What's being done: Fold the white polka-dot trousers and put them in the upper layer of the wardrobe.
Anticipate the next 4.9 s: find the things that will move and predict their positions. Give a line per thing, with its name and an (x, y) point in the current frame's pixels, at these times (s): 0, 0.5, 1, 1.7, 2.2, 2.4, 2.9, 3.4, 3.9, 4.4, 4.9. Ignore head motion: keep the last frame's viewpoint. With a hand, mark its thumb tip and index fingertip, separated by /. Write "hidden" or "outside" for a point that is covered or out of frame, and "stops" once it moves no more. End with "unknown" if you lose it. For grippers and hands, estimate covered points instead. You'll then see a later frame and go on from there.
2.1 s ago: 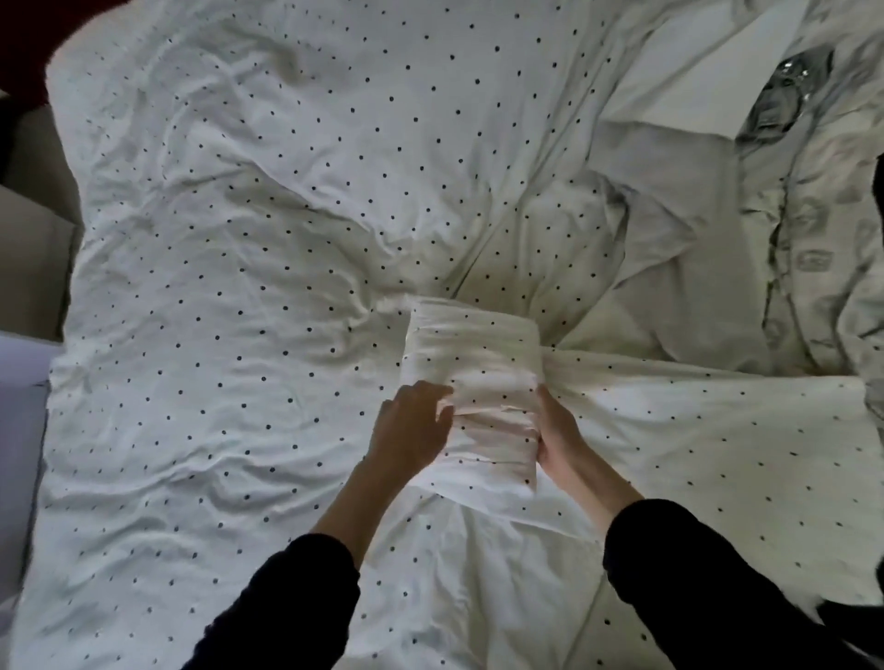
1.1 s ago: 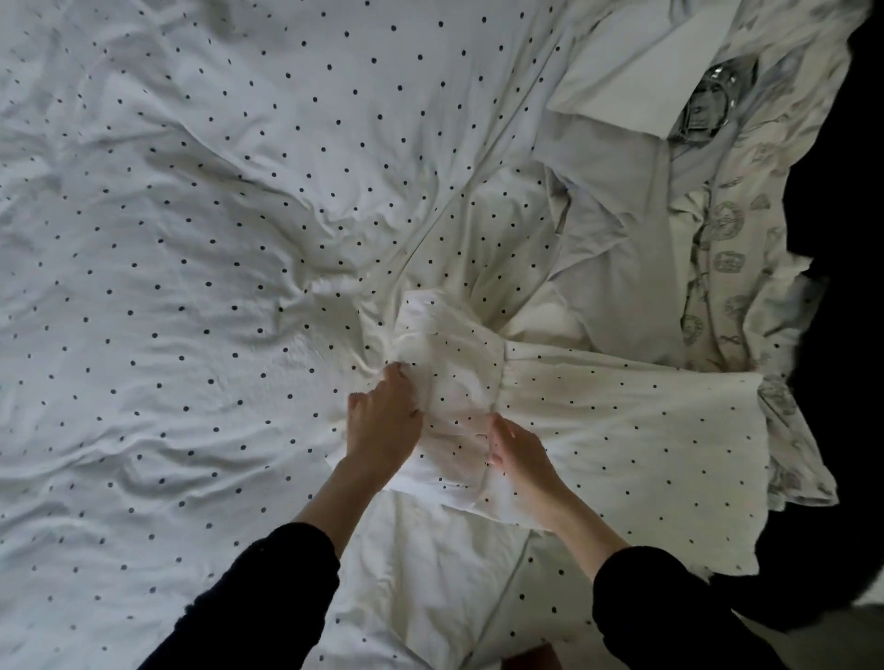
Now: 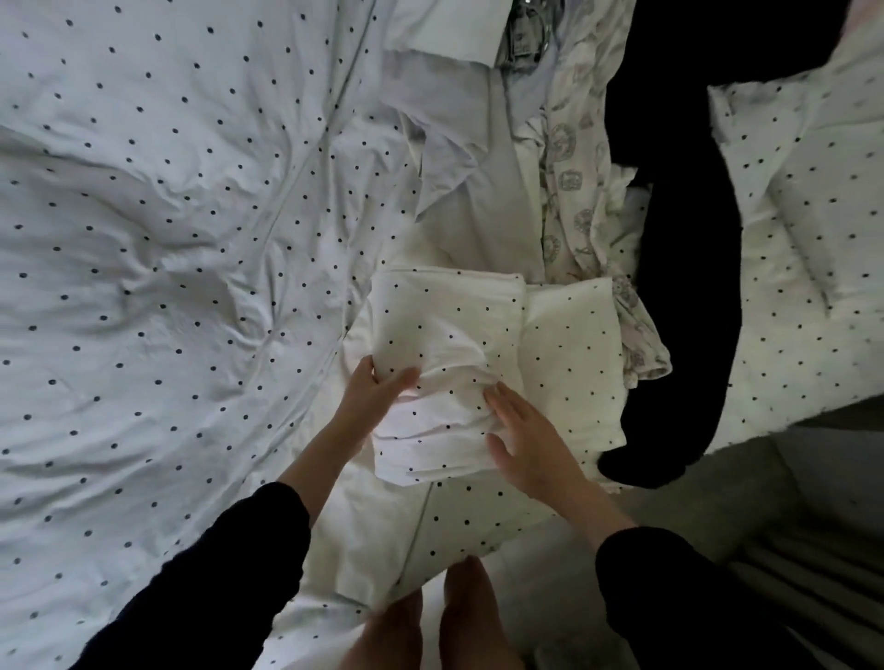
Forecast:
white polka-dot trousers: (477, 370) (577, 344) (602, 351) (578, 363) (567, 347) (573, 341) (474, 434) outside hidden hidden hidden
left hand: (424, 367)/(406, 361) (567, 384)/(597, 347) (609, 414)/(571, 346) (548, 456)/(541, 355) (547, 397)/(538, 349) (546, 384)/(553, 330) (454, 472)/(429, 407) outside unknown
right hand: (485, 427)/(484, 383) (654, 340)/(653, 310) (596, 411)/(605, 336) (579, 457)/(578, 356) (578, 408)/(574, 360) (586, 378)/(573, 341) (510, 420)/(467, 384) outside unknown

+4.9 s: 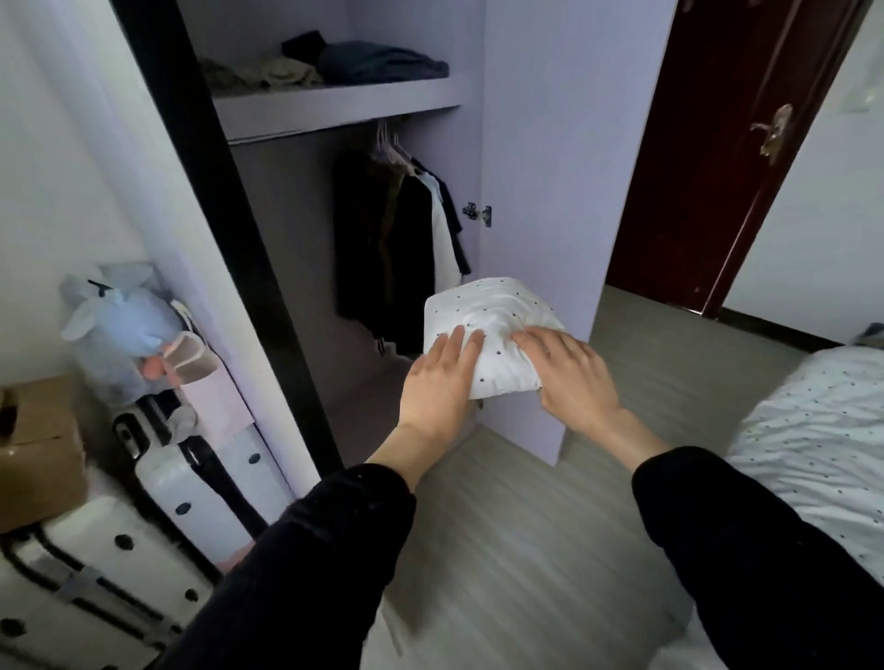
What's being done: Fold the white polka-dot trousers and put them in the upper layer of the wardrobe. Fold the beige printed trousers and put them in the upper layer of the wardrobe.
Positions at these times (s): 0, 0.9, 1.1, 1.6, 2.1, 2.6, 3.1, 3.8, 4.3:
white polka-dot trousers: (495, 332) outside (300, 51) (288, 60) (334, 47) hidden hidden hidden hidden
left hand: (458, 414)/(472, 345) (307, 29)/outside (298, 69)/(275, 20) (297, 82)/(276, 56) (327, 162)/(308, 142) (392, 415)/(377, 416) outside unknown
right hand: (555, 390)/(520, 344) (347, 20)/outside (311, 71)/(300, 45) (300, 74)/(297, 61) (343, 127)/(328, 108) (399, 405)/(384, 421) outside unknown

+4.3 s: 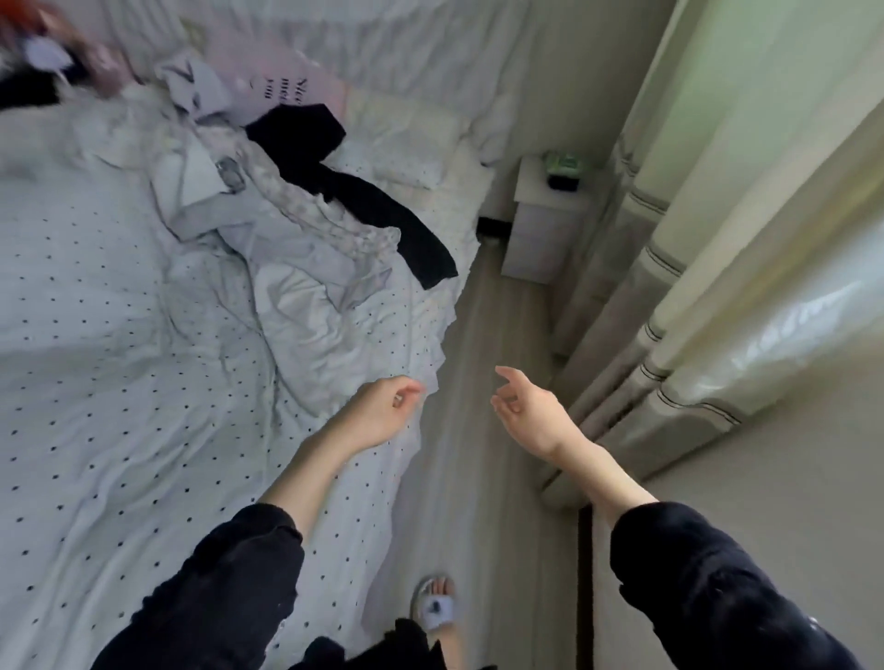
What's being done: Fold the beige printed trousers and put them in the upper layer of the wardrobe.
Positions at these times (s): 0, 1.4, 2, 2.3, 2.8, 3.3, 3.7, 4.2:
beige printed trousers: (311, 207) (311, 207) (298, 198) (310, 194) (342, 222) (357, 225) (367, 234) (353, 206)
left hand: (414, 390)/(425, 387) (340, 213)/(324, 213) (307, 202)/(287, 214) (333, 210)/(323, 211) (371, 223)/(362, 236) (368, 224)/(347, 220) (364, 227)/(338, 229) (317, 198)/(305, 204)
right hand: (495, 398)/(496, 370) (341, 184)/(338, 190) (332, 216)/(338, 206) (366, 210)/(372, 212) (345, 219)/(347, 223) (353, 196)/(351, 203) (354, 209)/(351, 211) (352, 190)/(338, 192)

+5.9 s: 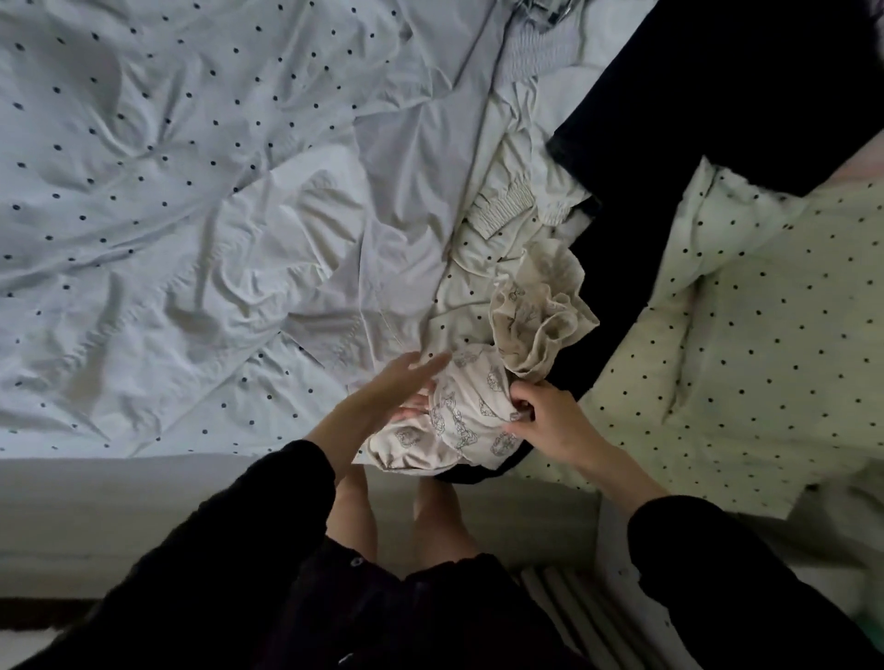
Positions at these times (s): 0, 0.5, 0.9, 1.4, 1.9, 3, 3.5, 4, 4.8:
beige printed trousers: (483, 380) (475, 363) (468, 368) (470, 378) (493, 389) (498, 342) hidden hidden hidden
left hand: (454, 358)/(434, 364) (440, 362)/(446, 343) (474, 339)/(525, 267) (537, 274)/(526, 235) (489, 283)/(470, 266) outside/(528, 48) unknown
right hand: (503, 422)/(514, 410) (507, 375)/(500, 372) (496, 236)/(484, 259) (574, 163)/(493, 223) (582, 239)/(585, 256) (633, 119)/(622, 94) unknown

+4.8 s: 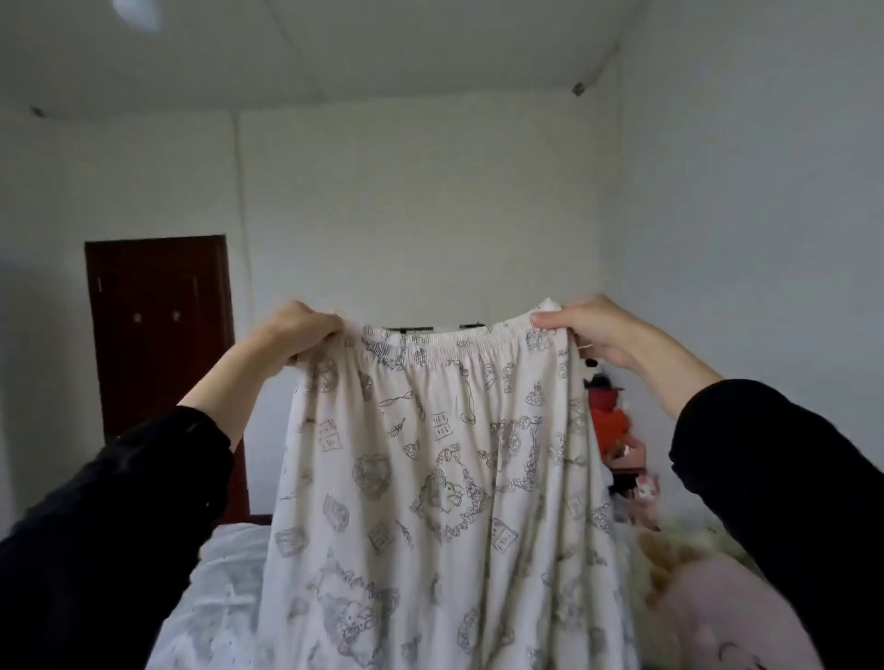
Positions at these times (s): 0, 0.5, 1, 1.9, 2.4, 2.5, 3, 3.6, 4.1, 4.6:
beige printed trousers: (442, 497) outside outside (457, 375) (442, 425) (436, 463) outside outside outside outside
left hand: (337, 327)/(329, 342) (446, 524)/(448, 540) (432, 557)/(437, 536) (415, 207)/(414, 220) (393, 258)/(392, 281) (386, 310)/(384, 328) (325, 475)/(325, 486) outside outside outside
right hand: (527, 325)/(538, 328) (452, 523)/(455, 537) (473, 563)/(469, 567) (516, 189)/(514, 179) (493, 240)/(484, 251) (483, 294)/(483, 312) (413, 450)/(422, 441) outside outside outside

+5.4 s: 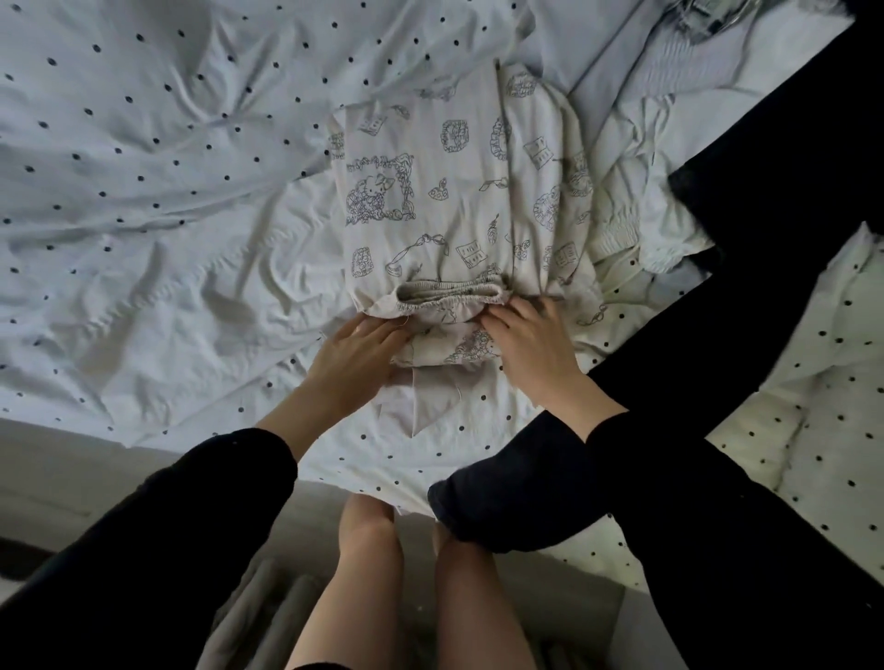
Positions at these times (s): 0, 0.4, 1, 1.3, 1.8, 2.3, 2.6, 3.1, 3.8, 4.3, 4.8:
beige printed trousers: (456, 221) (459, 315) (453, 383) (439, 371) (439, 338) (451, 378) (471, 419) hidden hidden (393, 250) (389, 184)
left hand: (401, 362)/(405, 335) (399, 428)/(400, 426) (388, 432)/(394, 432) (352, 315)/(355, 312) (384, 434)/(396, 357) (366, 439)/(394, 417) (394, 396)/(387, 386) unknown
right hand: (506, 332)/(492, 331) (536, 440)/(524, 434) (530, 449)/(555, 455) (504, 322)/(510, 339) (492, 417)/(471, 344) (497, 425)/(477, 407) (508, 394)/(525, 411) unknown

